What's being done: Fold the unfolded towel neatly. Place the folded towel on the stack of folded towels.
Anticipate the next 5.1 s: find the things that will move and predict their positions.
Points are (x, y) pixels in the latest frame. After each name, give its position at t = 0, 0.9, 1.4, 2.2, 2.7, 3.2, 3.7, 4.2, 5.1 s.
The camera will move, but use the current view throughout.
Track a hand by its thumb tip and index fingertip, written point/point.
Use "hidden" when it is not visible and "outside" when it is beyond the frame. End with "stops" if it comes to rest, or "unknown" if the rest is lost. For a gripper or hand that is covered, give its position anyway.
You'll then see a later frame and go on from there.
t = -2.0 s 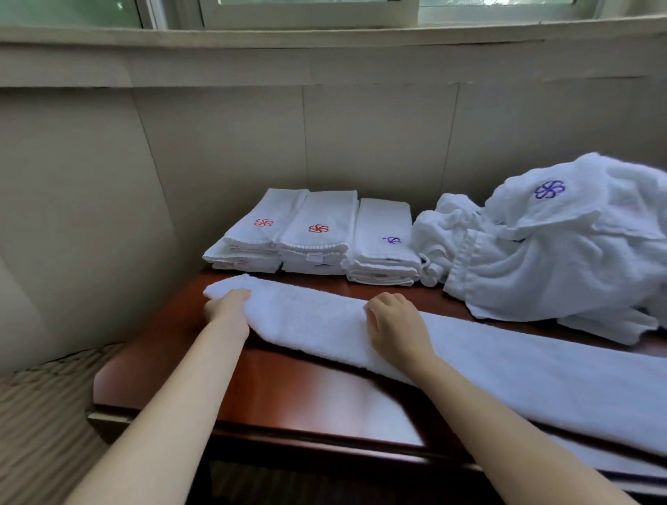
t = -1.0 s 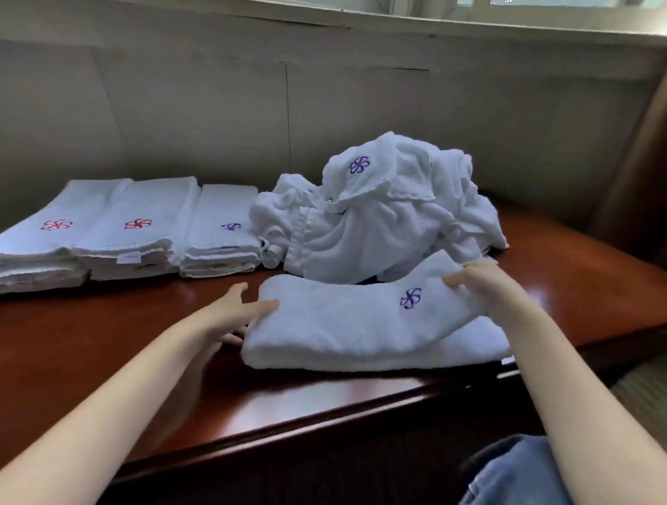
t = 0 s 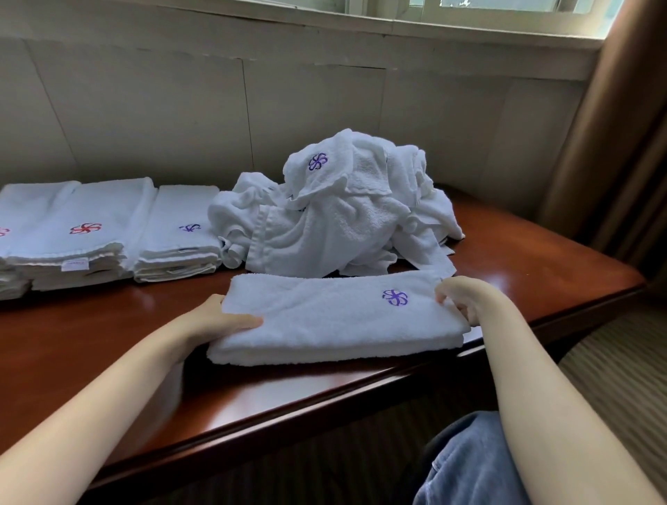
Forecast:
white towel with purple flower logo: (339, 318) (286, 333) (281, 356) (183, 287) (183, 212) (188, 219) (187, 222) (179, 209) (179, 209)
left hand: (263, 324)/(251, 314) (177, 286)/(167, 282) (230, 324)/(212, 286) (126, 251)/(134, 190) (153, 206)/(144, 204) (156, 194)/(152, 173) (175, 207)/(162, 201) (180, 239)/(165, 221) (315, 173)/(304, 147)
right hand: (441, 304)/(440, 300) (354, 320)/(371, 322) (296, 302)/(293, 304) (217, 252)/(199, 196) (195, 200)/(194, 204) (203, 195)/(194, 177) (195, 203)/(200, 206) (217, 238)/(219, 242) (347, 161)/(338, 153)

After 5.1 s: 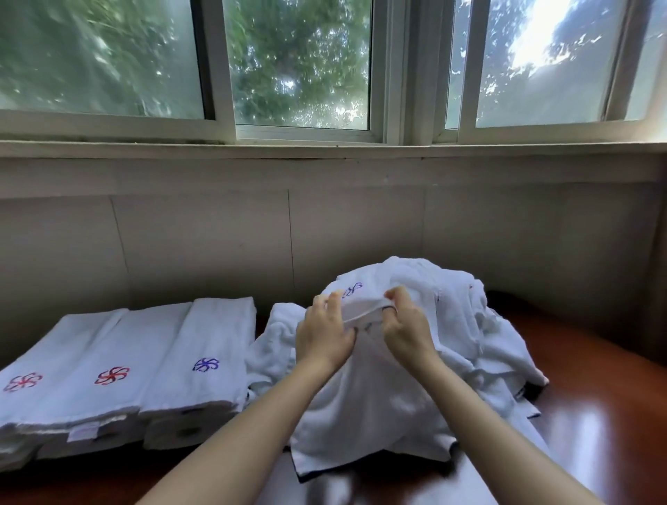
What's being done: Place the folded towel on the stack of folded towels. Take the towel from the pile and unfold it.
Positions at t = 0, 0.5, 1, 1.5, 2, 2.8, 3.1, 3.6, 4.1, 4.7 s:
white towel with red flower logo: (380, 297) (393, 296) (397, 328) (408, 331) (402, 326) (339, 420) (338, 433) (348, 432) (328, 432) (342, 422)
left hand: (352, 320)/(340, 289) (343, 295)/(348, 298) (361, 325)/(352, 333) (384, 356)/(389, 358) (388, 280)/(399, 311) outside/(175, 499) outside outside outside outside
right hand: (389, 309)/(378, 302) (402, 296)/(393, 299) (421, 344)/(418, 334) (479, 340)/(484, 335) (403, 334)/(392, 323) outside outside outside outside (359, 450)/(351, 440)

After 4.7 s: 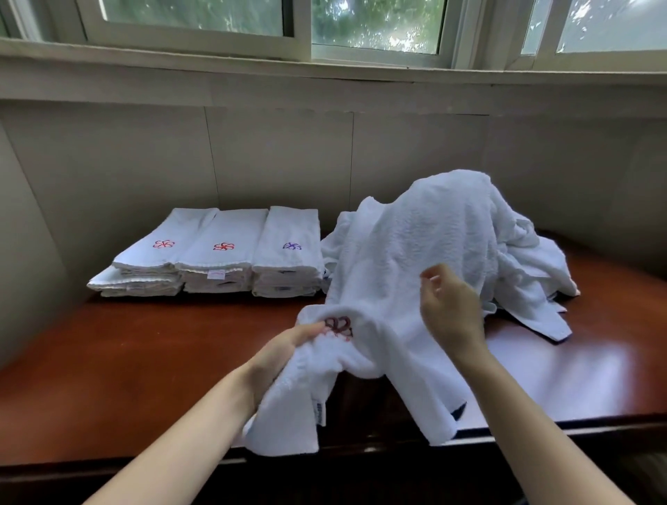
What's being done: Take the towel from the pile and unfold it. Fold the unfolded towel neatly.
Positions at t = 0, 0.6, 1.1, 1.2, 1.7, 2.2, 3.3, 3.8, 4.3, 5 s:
white towel with red flower logo: (401, 292) (361, 275) (265, 334) (264, 339) (286, 331) (284, 303) (303, 400) (310, 414) (290, 405) (263, 392)
left hand: (332, 326)/(348, 341) (270, 275)/(297, 293) (165, 318)/(141, 315) (155, 321)/(128, 315) (247, 347)/(266, 317) (202, 291)/(190, 264) (297, 363)/(285, 398) (261, 358)/(269, 351) (174, 327)/(181, 322) (119, 349)/(121, 331)
right hand: (428, 282)/(421, 278) (374, 300)/(386, 280) (264, 279)/(266, 260) (260, 294)/(269, 249) (347, 356)/(347, 332) (394, 245)/(401, 252) (322, 380)/(323, 364) (389, 355)/(412, 366) (376, 328)/(365, 314) (244, 354)/(242, 331)

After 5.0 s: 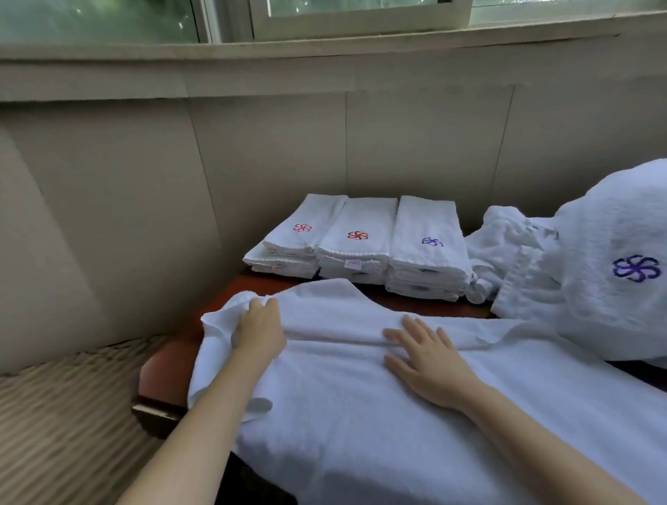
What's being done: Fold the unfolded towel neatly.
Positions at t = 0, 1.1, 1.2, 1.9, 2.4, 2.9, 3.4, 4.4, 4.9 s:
white towel with red flower logo: (401, 401) (392, 405) (402, 408) (446, 430) (437, 422) (433, 395) (412, 414) (399, 411) (391, 391)
left hand: (271, 324)/(272, 306) (242, 323)/(230, 324) (282, 316)/(273, 327) (369, 342)/(367, 348) (315, 335)/(317, 327) (288, 242)/(293, 240) (262, 275)/(270, 264) (261, 336)/(259, 318) (248, 286)/(237, 295)
right hand: (384, 355)/(380, 329) (408, 381)/(412, 380) (433, 381)/(445, 384) (593, 404)/(590, 382) (612, 373)/(608, 367) (615, 341)/(625, 346) (638, 370)/(650, 386) (584, 407)/(581, 385) (354, 331)/(362, 327)

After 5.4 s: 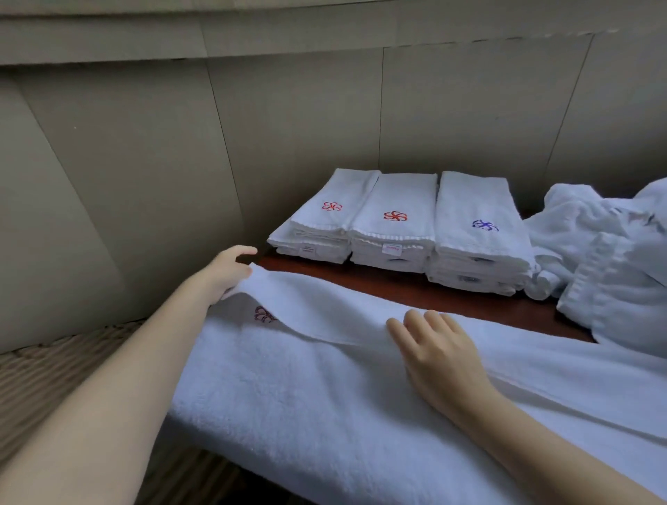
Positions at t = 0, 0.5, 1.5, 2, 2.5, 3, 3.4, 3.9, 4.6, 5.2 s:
white towel with red flower logo: (427, 396) (439, 409) (477, 435) (483, 443) (481, 428) (495, 427) (525, 444) (496, 432) (465, 416) (455, 411)
left hand: (244, 270)/(257, 252) (244, 284)/(252, 264) (549, 367)/(513, 323) (535, 387)/(501, 335) (496, 343)/(465, 308) outside outside (590, 385)/(578, 348) (374, 321)/(363, 296) (223, 302)/(213, 307)
right hand: (425, 340)/(408, 340) (416, 382)/(388, 355) outside outside outside outside outside outside (456, 347)/(458, 311) (418, 330)/(425, 304)

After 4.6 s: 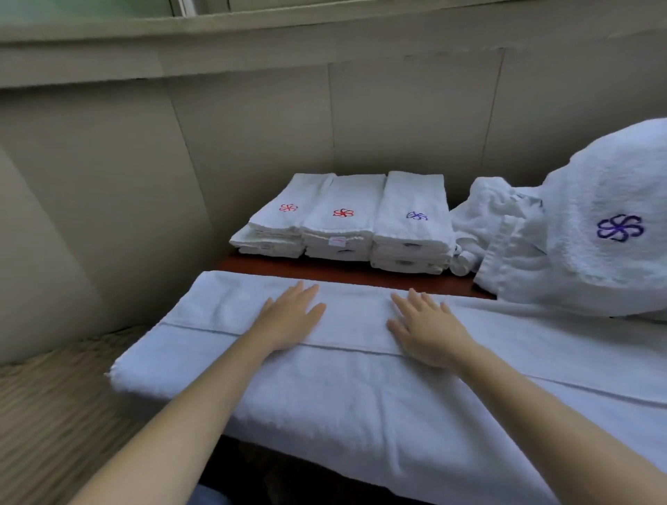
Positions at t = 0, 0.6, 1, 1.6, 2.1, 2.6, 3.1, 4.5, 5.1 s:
white towel with red flower logo: (396, 375) (388, 372) (385, 378) (377, 371) (362, 311) (374, 327) (398, 336) (396, 347) (416, 349)
left hand: (320, 303)/(314, 284) (186, 297)/(178, 303) (150, 334)/(117, 346) (181, 300)/(181, 305) (188, 283)/(187, 294) (198, 290)/(189, 283) (332, 289)/(316, 285) (409, 327)/(407, 321) (402, 291)/(397, 292)
right hand: (386, 318)/(391, 289) (357, 307)/(367, 287) (344, 338)/(359, 352) (285, 475)/(268, 373) (367, 283)/(363, 283) (383, 311)/(398, 309) (574, 366)/(560, 355) outside/(661, 344) (581, 336)/(580, 317)

